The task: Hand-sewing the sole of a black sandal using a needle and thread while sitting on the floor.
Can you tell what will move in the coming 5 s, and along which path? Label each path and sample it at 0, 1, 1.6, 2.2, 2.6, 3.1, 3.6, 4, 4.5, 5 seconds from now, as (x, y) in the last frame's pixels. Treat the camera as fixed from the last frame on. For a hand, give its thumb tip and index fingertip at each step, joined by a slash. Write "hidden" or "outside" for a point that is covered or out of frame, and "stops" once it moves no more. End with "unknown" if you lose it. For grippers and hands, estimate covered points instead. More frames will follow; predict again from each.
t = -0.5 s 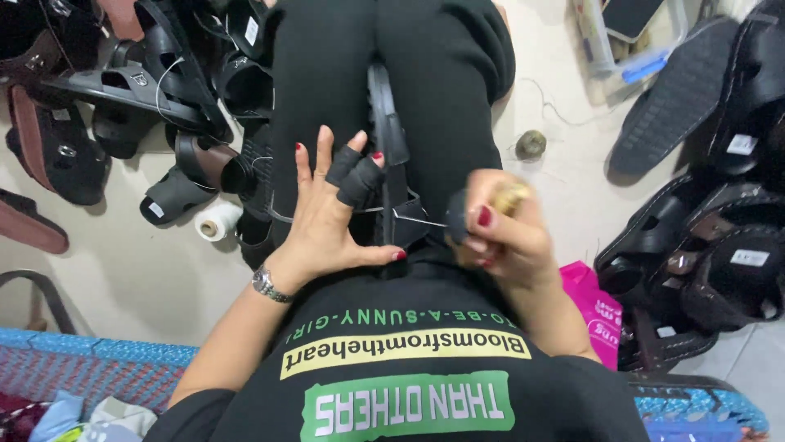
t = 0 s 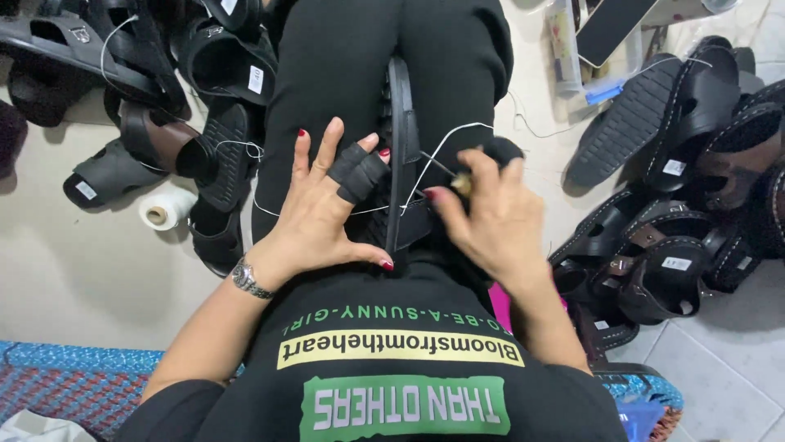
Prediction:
sewing awl with wooden handle: (461, 183) hidden (460, 211) (449, 203) (420, 205) (401, 194) (487, 179) (551, 169) (578, 195) (512, 242)
white sewing thread: (420, 184) (453, 210) (438, 190) (434, 192) (428, 188) (357, 220) (410, 212) (409, 214) (420, 212) (439, 230)
black sandal with unstitched sole: (402, 166) (396, 161) (396, 161) (404, 156) (400, 156) (394, 146) (393, 150) (386, 160) (397, 166) (413, 158)
left hand: (388, 264)/(386, 155) (351, 232)/(345, 240) (331, 205)/(305, 110) (387, 245)/(393, 143) (388, 247)/(393, 146) (337, 253)/(344, 241) (404, 237)/(370, 203) (375, 258)/(338, 168) (410, 261)/(362, 220) (414, 261)/(383, 183)

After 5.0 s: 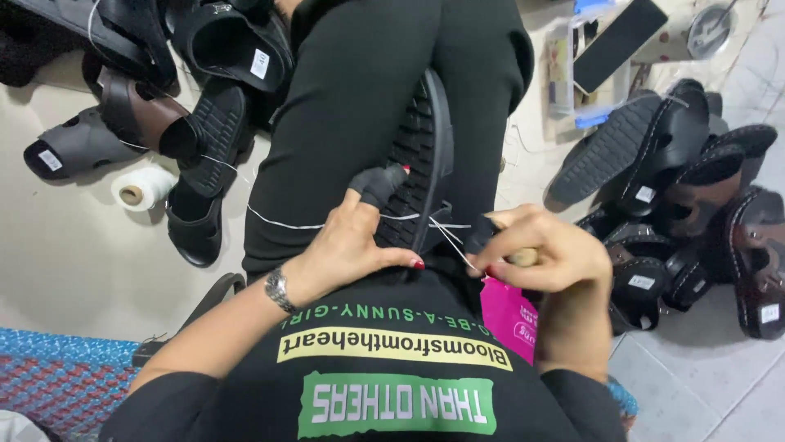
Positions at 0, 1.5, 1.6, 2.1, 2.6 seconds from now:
sewing awl with wooden handle: (520, 255) (589, 216) (494, 236) (486, 201) (466, 211)
white sewing thread: (449, 238) (455, 217) (440, 216) (424, 210) (434, 202)
left hand: (420, 268)/(395, 188) (376, 221)/(367, 197) (394, 241)/(366, 240) (358, 263)/(313, 276) (273, 181)/(247, 163)
right hand: (493, 271)/(476, 265) (572, 227)/(570, 183) (473, 243)/(471, 206) (461, 189)/(457, 196) (487, 230)/(466, 189)

